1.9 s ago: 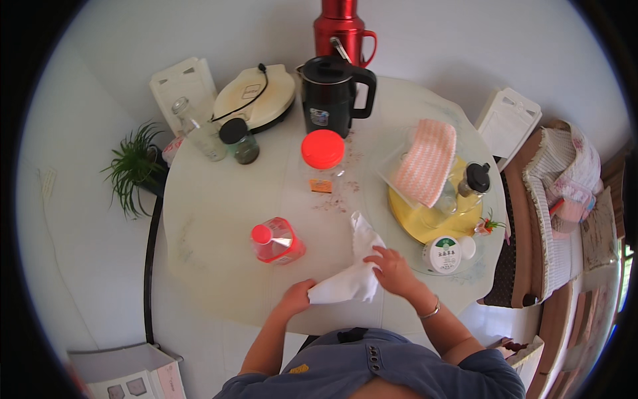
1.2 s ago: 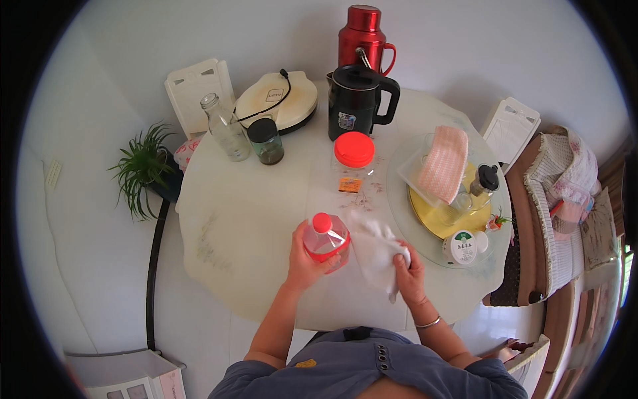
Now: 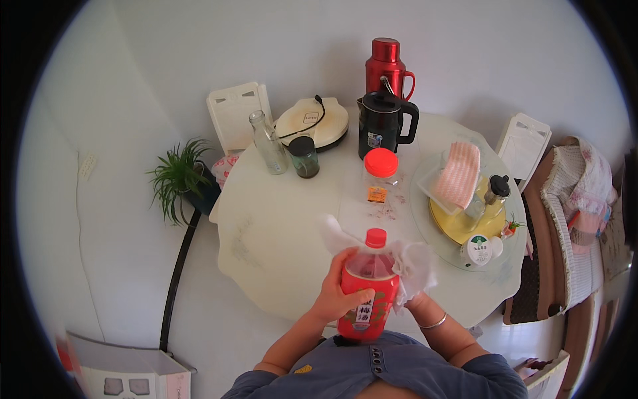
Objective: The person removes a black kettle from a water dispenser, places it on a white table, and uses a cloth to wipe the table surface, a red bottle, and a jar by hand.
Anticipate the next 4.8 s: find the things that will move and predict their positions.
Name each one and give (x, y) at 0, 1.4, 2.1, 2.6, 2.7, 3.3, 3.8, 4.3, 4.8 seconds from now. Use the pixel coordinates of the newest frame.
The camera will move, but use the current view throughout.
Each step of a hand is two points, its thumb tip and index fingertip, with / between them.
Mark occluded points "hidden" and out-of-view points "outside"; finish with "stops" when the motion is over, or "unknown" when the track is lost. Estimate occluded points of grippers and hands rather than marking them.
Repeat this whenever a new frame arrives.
white cloth: (409, 265) (313, 274) (336, 261) (344, 284) (348, 288) (360, 249) (346, 206) (345, 204) (340, 207)
red-labelled plastic bottle: (367, 289) (270, 284) (309, 288) (289, 276) (287, 271) (289, 217) (340, 163) (345, 163) (335, 164)
left hand: (372, 292)/(355, 248) (253, 286)/(271, 245) (298, 310)/(306, 251) (286, 297)/(277, 242) (286, 296)/(272, 239) (295, 242)/(278, 195) (345, 181)/(326, 148) (350, 179)/(332, 148) (335, 179)/(324, 152)
right hand: (388, 269)/(375, 254) (291, 271)/(293, 257) (313, 257)/(311, 243) (318, 274)/(316, 266) (323, 278)/(323, 276) (345, 242)/(350, 236) (339, 195)/(341, 196) (337, 196)/(338, 196) (329, 199)/(332, 196)

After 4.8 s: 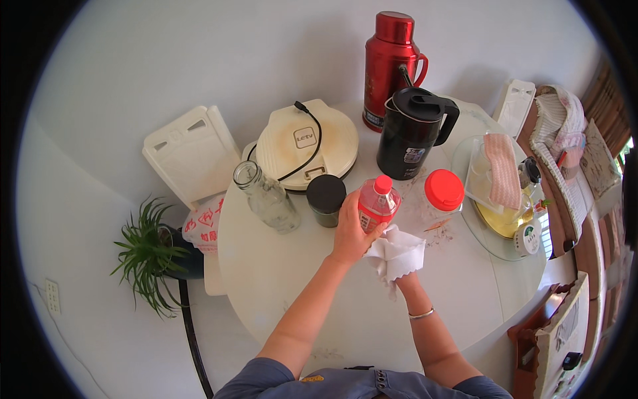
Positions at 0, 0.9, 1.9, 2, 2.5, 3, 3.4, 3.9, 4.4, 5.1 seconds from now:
white cloth: (397, 253) (391, 257) (343, 316) (342, 305) (425, 294) (433, 295) (450, 323) (471, 303) (471, 304) (438, 289)
green jar with black lid: (327, 200) (327, 198) (343, 301) (342, 301) (340, 304) (315, 292) (319, 301) stops
left hand: (385, 225)/(357, 192) (347, 204)/(313, 186) (360, 321)/(342, 295) (367, 323)/(359, 301) (350, 316)/(325, 284) (322, 305)/(290, 275) (417, 343)/(420, 312) (417, 287)/(419, 285) (414, 287)/(421, 281) (400, 261)/(399, 233)
right hand: (378, 248)/(378, 241) (378, 254)/(377, 249) (353, 308)/(353, 289) (360, 288)/(361, 274) (440, 289)/(434, 284) (467, 301)/(462, 297) (476, 313)/(473, 299) (535, 259)/(524, 249) (564, 241)/(544, 235) (503, 263)/(498, 251)

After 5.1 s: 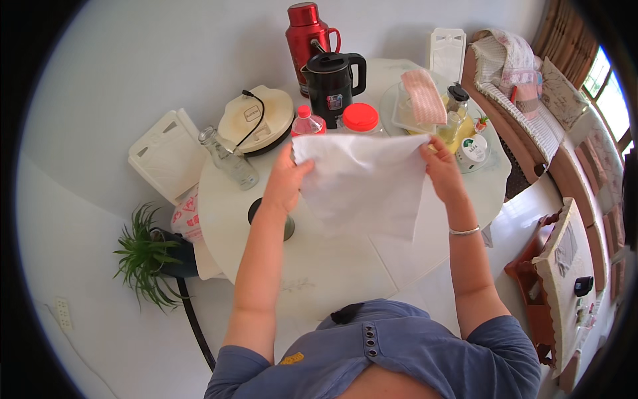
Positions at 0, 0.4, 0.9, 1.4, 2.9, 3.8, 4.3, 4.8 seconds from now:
white cloth: (361, 184) (368, 217) (366, 239) (368, 228) (382, 176) (361, 225) (360, 240) (314, 193)
left hand: (315, 161)/(312, 144) (329, 242)/(324, 228) (329, 261)/(316, 246) (328, 207)/(324, 201) (320, 168)/(319, 168) (322, 203)/(316, 196) (346, 243)/(341, 227) (273, 237)/(247, 226)
right hand: (418, 151)/(413, 145) (416, 245)/(415, 242) (413, 266)/(411, 257) (409, 222)/(406, 222) (453, 173)/(451, 167) (404, 211)/(407, 202) (381, 235)/(388, 218) (307, 217)/(306, 200)

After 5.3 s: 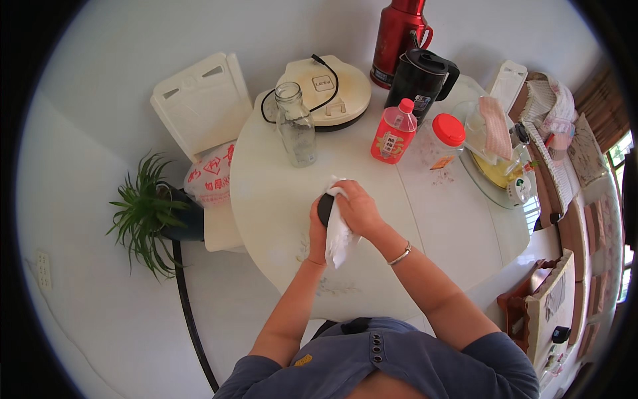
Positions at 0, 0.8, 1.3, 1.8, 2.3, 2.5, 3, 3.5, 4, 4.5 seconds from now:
white cloth: (339, 227) (411, 275) (417, 292) (440, 287) (445, 276) (438, 269) (407, 262) (368, 222) (359, 192) (358, 187)
green jar with black lid: (328, 211) (375, 253) (402, 264) (412, 258) (417, 270) (412, 253) (369, 214) (345, 177) (341, 143) (338, 138)
left hand: (318, 206)/(329, 197) (378, 261)/(357, 217) (401, 273)/(376, 222) (421, 296)/(381, 223) (410, 310)/(385, 237) (403, 297)/(372, 218) (380, 236)/(335, 190) (363, 197)/(324, 167) (357, 160)/(322, 139) (354, 153)/(318, 135)
right hand: (338, 199)/(333, 188) (404, 244)/(395, 222) (427, 260)/(422, 234) (431, 248)/(407, 242) (418, 272)/(403, 247) (425, 255)/(411, 241) (412, 239)/(401, 230) (378, 197)/(369, 196) (369, 170)/(360, 169) (365, 165)/(356, 164)

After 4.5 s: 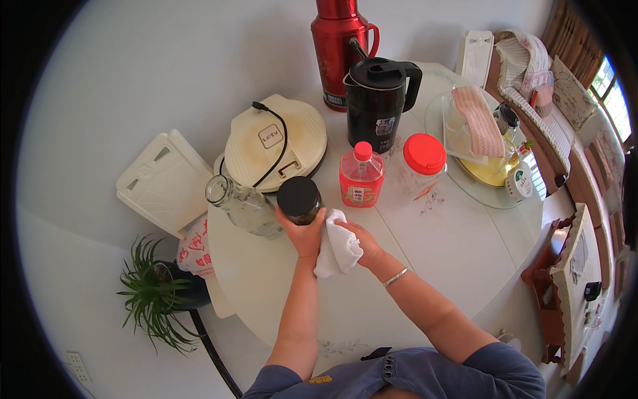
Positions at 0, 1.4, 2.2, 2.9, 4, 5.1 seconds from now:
white cloth: (337, 245) (420, 268) (442, 309) (470, 332) outside hidden
red-labelled plastic bottle: (361, 178) (361, 178) (413, 312) (443, 364) outside (547, 382)
left hand: (323, 210)/(280, 201) (373, 185)/(347, 147) (425, 330)/(414, 288) (447, 380)/(446, 338) outside/(484, 377) (549, 380)/(567, 356)
right hand: (339, 221)/(330, 219) (432, 249)/(421, 243) (433, 281)/(415, 278) (440, 336)/(427, 322) (515, 386)/(508, 377) (562, 382)/(566, 371)

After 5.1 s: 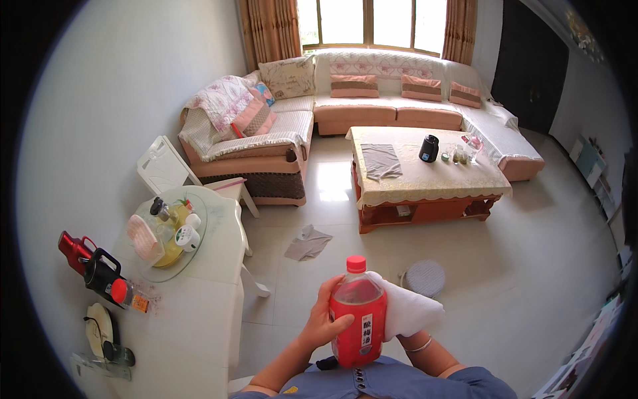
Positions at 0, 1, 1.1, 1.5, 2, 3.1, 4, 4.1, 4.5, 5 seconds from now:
white cloth: (405, 309) (373, 199) (373, 192) (373, 165) (368, 122) (336, 94) (342, 80) (341, 79) (336, 73) (344, 70)
red-labelled plastic bottle: (358, 317) (336, 161) (341, 157) (346, 139) (354, 117) (329, 92) (330, 77) (330, 76) (329, 71) (336, 69)
left hand: (352, 317)/(338, 277) (346, 172)/(319, 149) (352, 172)/(327, 145) (355, 156)/(337, 128) (360, 124)/(346, 107) (333, 96)/(327, 87) (331, 78)/(330, 73) (331, 77)/(330, 72) (330, 74)/(327, 68) (333, 69)/(337, 68)
right hand: (372, 300)/(360, 286) (357, 182)/(348, 183) (354, 176)/(345, 178) (359, 153)/(353, 157) (369, 113)/(362, 115) (338, 92)/(339, 91) (340, 76)/(336, 78) (340, 75)/(336, 76) (338, 69)/(335, 70) (342, 67)/(340, 69)

